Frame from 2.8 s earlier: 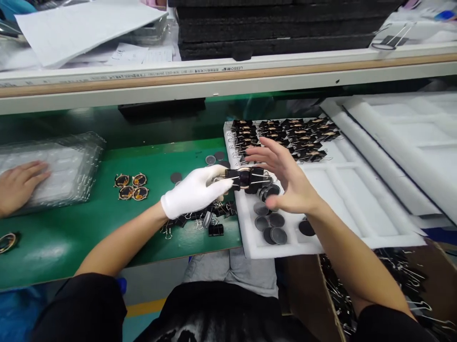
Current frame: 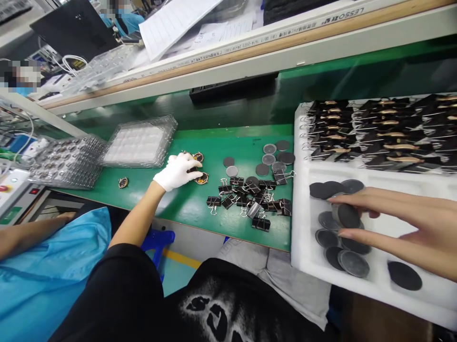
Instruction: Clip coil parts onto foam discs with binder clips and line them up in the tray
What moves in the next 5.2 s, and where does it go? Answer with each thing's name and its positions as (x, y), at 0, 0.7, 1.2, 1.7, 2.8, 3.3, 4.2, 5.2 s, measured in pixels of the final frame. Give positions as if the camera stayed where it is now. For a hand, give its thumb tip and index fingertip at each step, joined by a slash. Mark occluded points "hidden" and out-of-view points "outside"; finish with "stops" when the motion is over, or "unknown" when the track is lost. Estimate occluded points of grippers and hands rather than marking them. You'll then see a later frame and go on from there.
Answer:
copper coil part: hidden (195, 162) (298, 166) hidden (278, 166) (292, 164) (334, 148) (319, 159)
dark grey foam disc: hidden (301, 180) (299, 163) hidden hidden hidden (334, 150) (319, 161)
dark grey foam disc: (228, 162) (228, 162) hidden hidden hidden (286, 164) hidden hidden
left hand: (203, 176)/(201, 167) (208, 164)/(205, 166) (286, 156)/(284, 146) (303, 165)/(299, 154) (254, 143)/(252, 145) (296, 165)/(299, 151) (286, 193)/(267, 181) (271, 187)/(270, 189)

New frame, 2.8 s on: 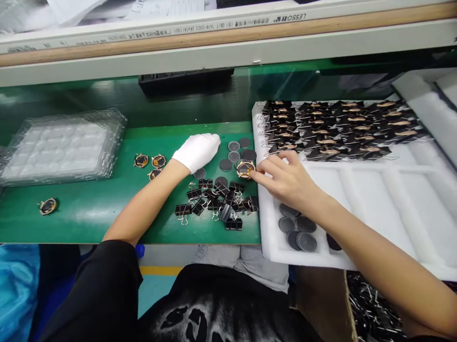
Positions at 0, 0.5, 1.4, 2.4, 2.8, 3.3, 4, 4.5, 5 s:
copper coil part: (246, 170) (254, 167) (288, 150) (276, 160) (269, 174) (278, 191) (285, 173) (286, 156) (282, 156)
dark grey foam disc: hidden hidden (289, 150) (278, 161) (270, 175) (279, 193) (287, 174) (286, 156) (283, 157)
black binder clip: hidden hidden (251, 174) (248, 174) (256, 164) (263, 184) (262, 175) (265, 165) (267, 163)
left hand: (219, 144)/(216, 146) (259, 166)/(261, 152) (253, 193)/(235, 182) (239, 188)/(238, 190) (252, 155)/(245, 164) (264, 199)/(232, 191) (258, 191)/(233, 186) (261, 182)/(236, 183) (262, 175)/(240, 183)
right hand: (261, 168)/(253, 176) (260, 177)/(261, 191) (284, 156)/(279, 158) (275, 157)/(276, 160) (272, 175)/(264, 172) (276, 197)/(272, 190) (284, 173)/(279, 170) (284, 154)/(279, 157) (287, 152)/(278, 154)

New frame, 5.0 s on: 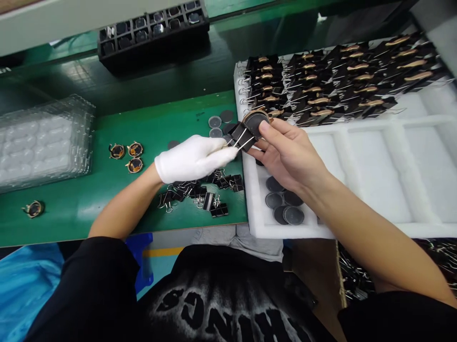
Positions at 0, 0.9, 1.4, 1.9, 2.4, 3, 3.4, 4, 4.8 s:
copper coil part: (256, 124) (276, 108) (245, 153) (250, 177) (270, 136) (265, 153) (262, 150) (248, 150) outside
dark grey foam disc: (256, 125) (277, 108) (245, 154) (254, 180) (271, 138) (265, 153) (262, 151) hidden hidden
black binder clip: (243, 137) (276, 127) (277, 135) (278, 143) (279, 153) (284, 149) (282, 145) (257, 150) outside
black binder clip: hidden (240, 152) (235, 162) (229, 173) (236, 147) (247, 156) (246, 152) (237, 148) (445, 62)
left hand: (236, 151)/(217, 164) (241, 162)/(234, 157) (232, 143)/(221, 149) (223, 182)/(209, 174) (228, 157)/(203, 160) (238, 163)/(211, 168) (236, 157)/(217, 169) (245, 147)/(234, 150) (234, 154)/(232, 154)
right hand: (259, 119)/(253, 124) (281, 105)/(278, 107) (244, 154)/(233, 154) (248, 185)/(237, 188) (262, 139)/(252, 138) (261, 157)/(256, 151) (260, 155)/(253, 148) (243, 166)/(237, 147) (448, 72)/(431, 66)

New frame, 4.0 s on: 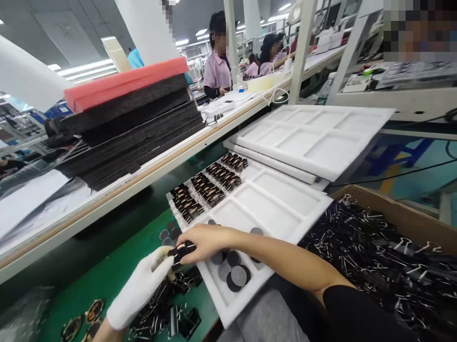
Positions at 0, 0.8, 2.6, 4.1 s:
copper coil part: (183, 251) (248, 159) hidden hidden
black binder clip: (189, 247) (250, 158) hidden hidden
black binder clip: (175, 255) (245, 162) hidden hidden
copper coil part: (93, 331) (93, 331) (93, 331) (99, 341)
left hand: (176, 253)/(179, 254) (172, 261)/(180, 258) outside/(189, 318) (111, 337)/(91, 331)
right hand: (180, 267)/(177, 253) (249, 164)/(244, 164) (242, 271)/(224, 251) (187, 235)/(189, 232)

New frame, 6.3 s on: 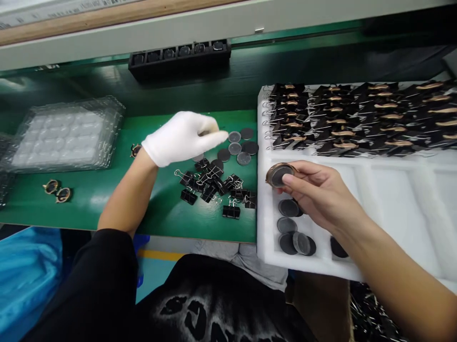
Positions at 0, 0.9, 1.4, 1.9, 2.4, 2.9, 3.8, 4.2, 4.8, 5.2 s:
copper coil part: (280, 175) (277, 178) (278, 203) (279, 200) (298, 182) (331, 170) (282, 192) (287, 199) (302, 178) (301, 200)
dark grey foam disc: (281, 176) (278, 179) (277, 205) (279, 203) (298, 182) (334, 172) (279, 193) (284, 199) (301, 178) (298, 200)
black binder clip: hidden (226, 157) (262, 190) (266, 188) (275, 186) (318, 187) (270, 173) (297, 192) (320, 179) (317, 196)
black binder clip: hidden hidden hidden hidden hidden hidden (243, 187) (268, 181) (270, 181) (276, 199)
left hand: (228, 138)/(213, 152) (222, 148)/(218, 152) (254, 188)/(234, 189) (261, 205)/(226, 195) (263, 202)/(234, 199) (228, 158)/(204, 163) (257, 159)/(240, 179) (264, 197)/(227, 190) (261, 189)/(230, 192) (262, 206)/(235, 203)
right hand: (279, 176)/(276, 171) (277, 179)/(274, 174) (273, 209)/(271, 200) (274, 206)/(271, 200) (293, 182)/(290, 178) (331, 166)/(320, 172) (277, 193)/(273, 185) (277, 199)/(274, 193) (295, 178)/(291, 171) (293, 205)/(286, 194)

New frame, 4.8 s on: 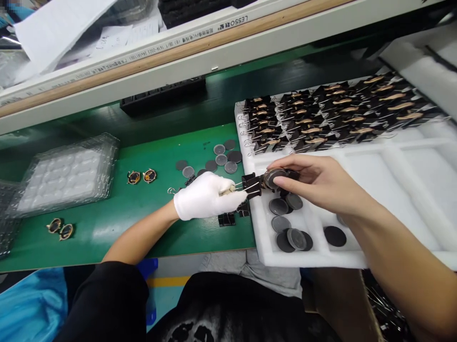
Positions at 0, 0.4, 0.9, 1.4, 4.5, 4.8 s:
copper coil part: (274, 179) (277, 197) (272, 190) (268, 232) hidden hidden
dark grey foam disc: (275, 179) (277, 198) (272, 191) hidden hidden hidden
black binder clip: (291, 177) (292, 192) (288, 189) (279, 252) hidden hidden
black binder clip: (251, 185) (260, 200) (259, 189) (258, 212) hidden hidden
copper coil part: (149, 176) (149, 176) (149, 176) (149, 176) (155, 177) (208, 173)
left hand: (245, 194)/(219, 201) (250, 209)/(225, 211) (247, 197)/(237, 197) unknown
right hand: (269, 179)/(267, 174) (273, 203)/(267, 195) (270, 203)/(262, 192) (302, 240)/(266, 226) unknown

